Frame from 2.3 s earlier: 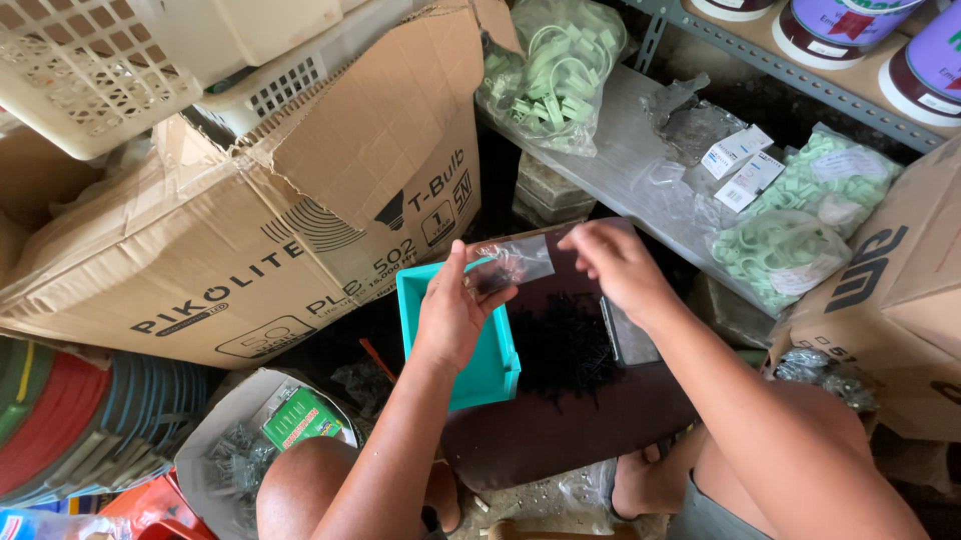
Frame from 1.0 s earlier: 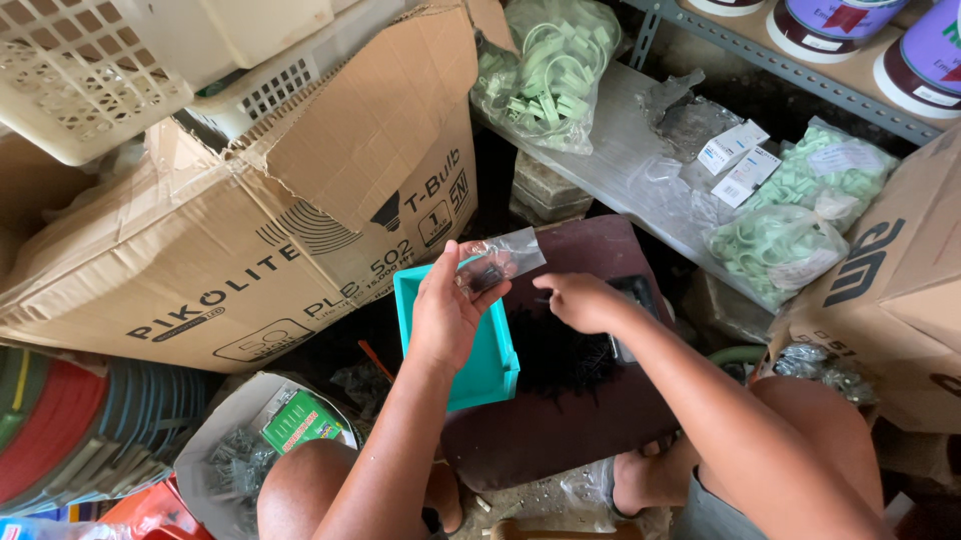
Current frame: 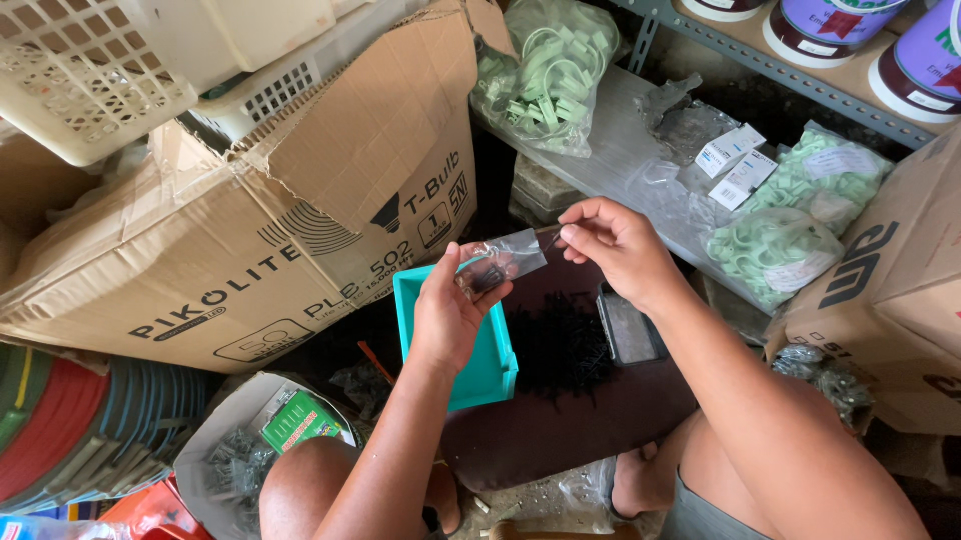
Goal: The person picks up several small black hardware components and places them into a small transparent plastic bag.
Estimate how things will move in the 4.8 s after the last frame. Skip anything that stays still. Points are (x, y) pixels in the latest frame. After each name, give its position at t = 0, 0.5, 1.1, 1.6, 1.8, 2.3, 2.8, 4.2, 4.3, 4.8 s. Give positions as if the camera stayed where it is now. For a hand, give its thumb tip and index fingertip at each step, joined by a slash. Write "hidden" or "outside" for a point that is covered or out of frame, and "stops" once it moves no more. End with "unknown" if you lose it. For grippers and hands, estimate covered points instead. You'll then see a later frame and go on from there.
small transparent plastic bag: (503, 261) (503, 261) (504, 266) (507, 268) (509, 264) (513, 268) (511, 267) (509, 323) (508, 323) (519, 276)
small black screw: (553, 231) (530, 248) hidden hidden hidden hidden hidden hidden hidden hidden
left hand: (454, 242)/(485, 245) (455, 243)/(488, 247) (463, 247)/(497, 251) (471, 253)/(496, 249) (468, 251)/(492, 249) (477, 254)/(498, 251) (479, 252)/(499, 249) (489, 271)/(506, 290) (488, 270)/(505, 290) (474, 259)/(491, 265)
right hand: (565, 232)/(563, 220) (549, 243)/(545, 230) (525, 271)/(509, 256) (520, 293)/(502, 265) (533, 279)/(519, 255) (524, 287)/(513, 264) (528, 286)/(527, 276) (533, 349)/(535, 326) (531, 332)/(538, 323) (536, 330)/(540, 328)

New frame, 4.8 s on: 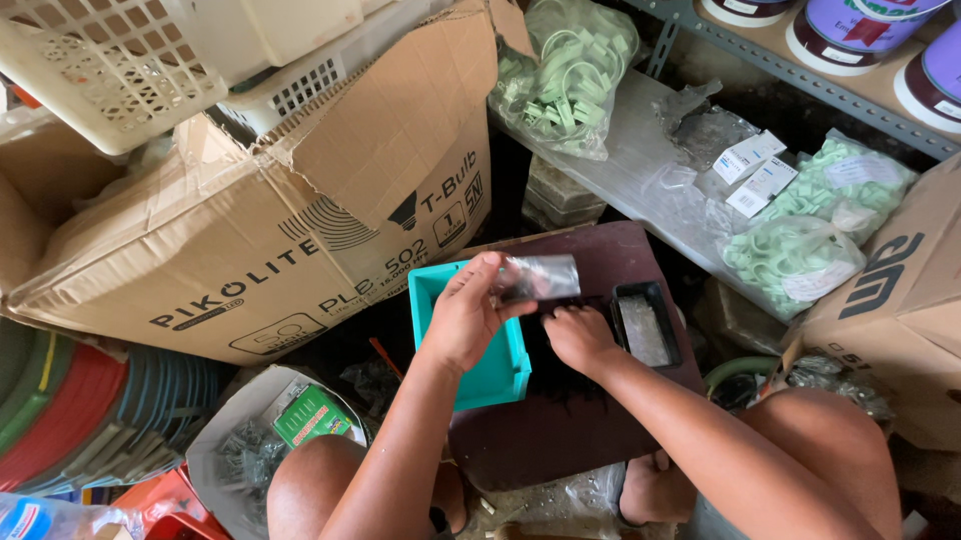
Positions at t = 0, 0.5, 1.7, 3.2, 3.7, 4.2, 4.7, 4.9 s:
small transparent plastic bag: (536, 278) (516, 260) (516, 257) (527, 264) (525, 263) (524, 269) (520, 262) (509, 256)
left hand: (491, 259)/(508, 265) (474, 252)/(489, 253) (472, 250)/(482, 253) (492, 258)/(504, 259) (488, 254)/(506, 256) (494, 259)/(509, 259) (481, 255)/(496, 254) (466, 250)/(481, 250)
right hand: (548, 332)/(552, 331) (556, 328)/(554, 328) (580, 247)/(582, 241) (544, 274)/(527, 255) (554, 277)/(545, 258) (550, 280)/(547, 269) (564, 261)/(562, 258) (558, 279)/(555, 279)

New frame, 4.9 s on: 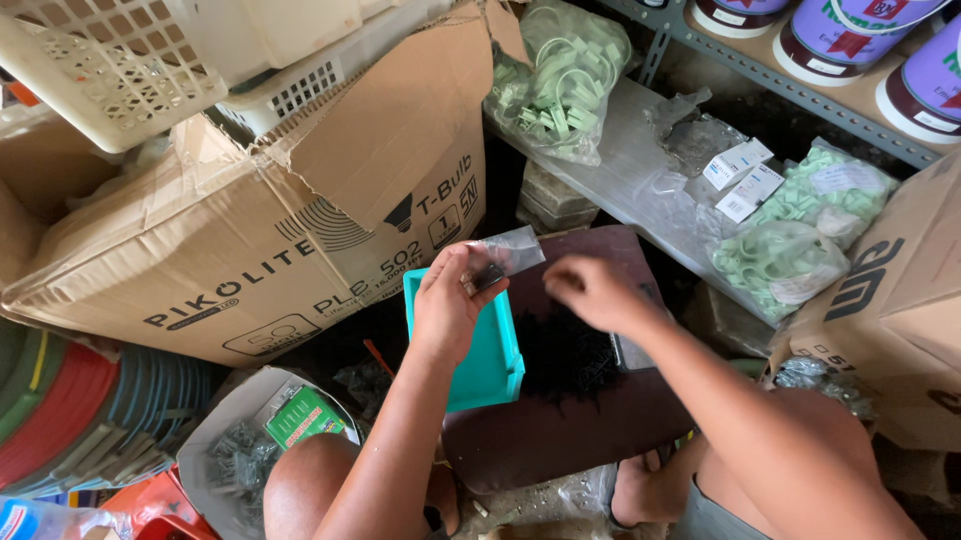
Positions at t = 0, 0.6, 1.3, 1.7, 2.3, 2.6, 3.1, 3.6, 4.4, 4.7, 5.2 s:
small transparent plastic bag: (503, 256) (504, 260) (505, 257) (504, 257) (519, 261) (520, 267) (521, 269) (518, 266) (515, 263) (511, 262) (507, 260)
left hand: (461, 251)/(476, 251) (462, 254)/(473, 255) (461, 250)/(472, 251) (462, 251)/(472, 252) (476, 257)/(488, 258) (484, 263)/(497, 262) (484, 263)/(497, 262) (475, 258)/(490, 259) (471, 257)/(482, 258) (468, 257)/(480, 259) (463, 253)/(472, 255)
right hand: (551, 280)/(548, 281) (545, 347)/(539, 330) (538, 326)/(540, 324) (550, 257)/(548, 247) (558, 256)/(551, 241) (535, 276)/(522, 256) (539, 288)/(525, 264) (569, 258)/(558, 247) (547, 341)/(540, 333) (547, 340)/(539, 333) (549, 324)/(547, 326)

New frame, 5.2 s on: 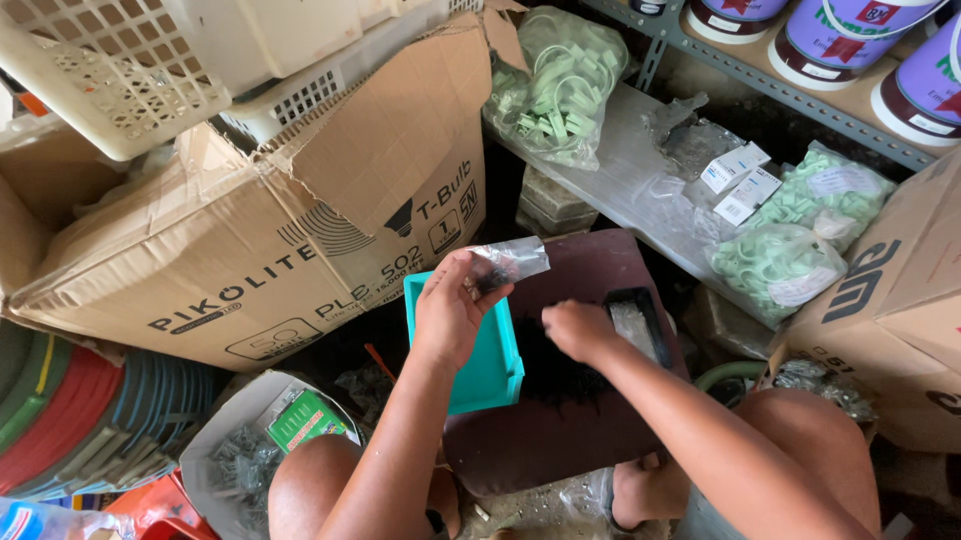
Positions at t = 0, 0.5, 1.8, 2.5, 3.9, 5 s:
small transparent plastic bag: (508, 262) (506, 266) (505, 260) (523, 265) (523, 266) (485, 272)
left hand: (464, 256)/(472, 258) (464, 253)/(479, 253) (461, 253)/(474, 256) (490, 259)/(509, 260) (483, 258)/(499, 257) (443, 264)/(458, 264)
right hand: (551, 327)/(548, 329) (555, 272)/(551, 262) (581, 242)/(582, 225) (546, 270)/(533, 247) (555, 280)/(555, 274) (548, 361)/(553, 336)

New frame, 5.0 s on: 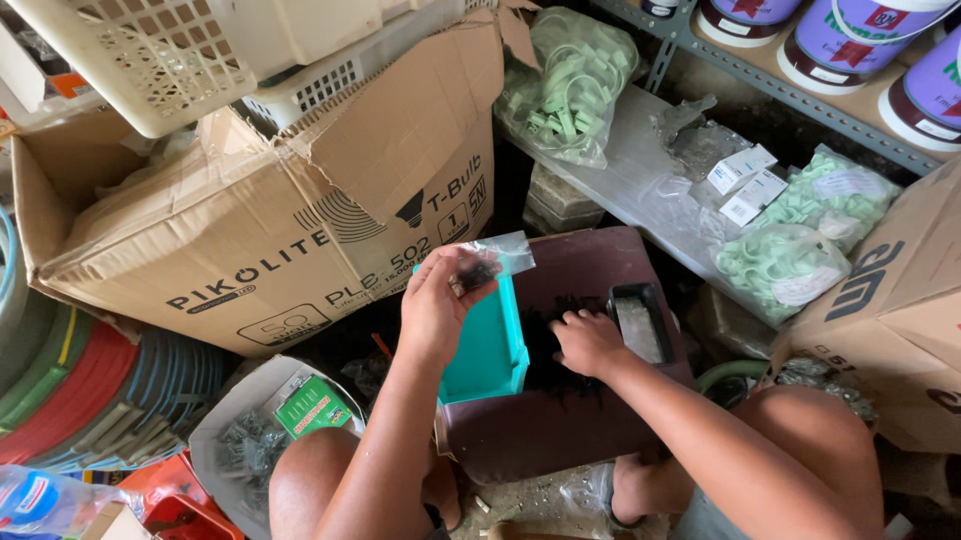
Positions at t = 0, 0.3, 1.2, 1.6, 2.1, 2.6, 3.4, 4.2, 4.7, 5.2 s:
small transparent plastic bag: (494, 260) (497, 254) (514, 236) (530, 294) (538, 318) (539, 316) (545, 314) (547, 316) (537, 266) (517, 243)
left hand: (454, 251)/(468, 251) (456, 245)/(469, 247) (465, 227)/(480, 228) (501, 238)/(524, 255) (525, 253)/(540, 273) (527, 253)/(542, 273) (536, 251)/(553, 273) (536, 254)/(550, 275) (500, 234)/(518, 244) (470, 227)/(482, 237)
right hand: (552, 355)/(557, 331) (556, 334)/(556, 327) (563, 279)/(558, 273) (574, 260)/(575, 251) (574, 265)/(573, 264) (569, 266)/(566, 266) (573, 269)/(569, 266) (569, 274)/(566, 274) (568, 255)/(561, 254) (575, 261)/(575, 250)

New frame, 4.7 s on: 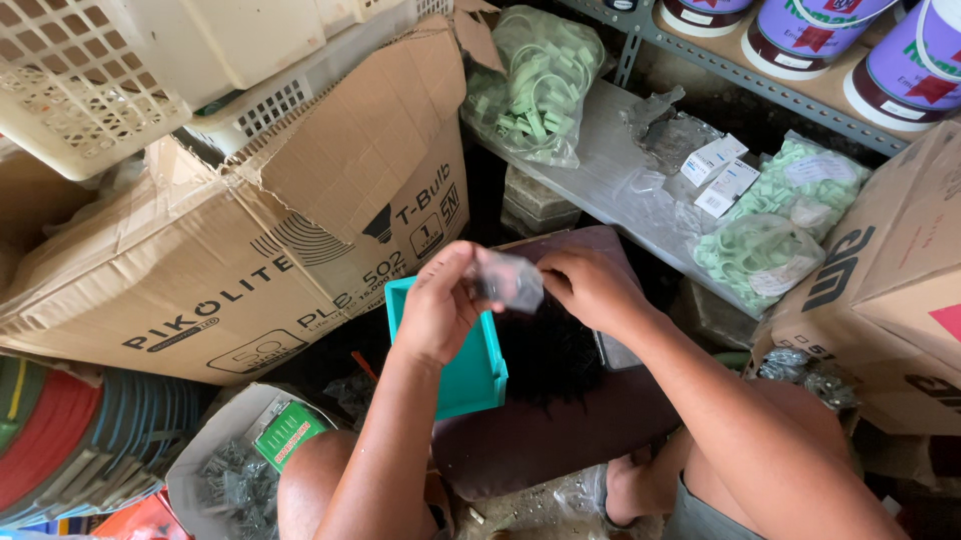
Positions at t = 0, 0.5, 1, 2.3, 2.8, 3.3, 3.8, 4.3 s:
small transparent plastic bag: (505, 279) (483, 256) (484, 259) (490, 257) (498, 258) (503, 260) (520, 263) (509, 260)
small black screw: hidden hidden hidden (549, 235) (522, 251) hidden hidden hidden
left hand: (464, 249)/(484, 258) (435, 243)/(447, 252) (437, 246)/(447, 255) (446, 250)/(459, 258) (456, 255)/(468, 258) (477, 259)/(489, 255) (497, 263)/(507, 249) (476, 256)/(491, 252)
right hand: (537, 265)/(532, 263) (546, 270)/(544, 258) (537, 267)/(536, 262) (565, 242)/(564, 233) (547, 248)/(535, 234) (546, 254)/(526, 236) (523, 280)/(506, 253) (534, 277)/(533, 255)

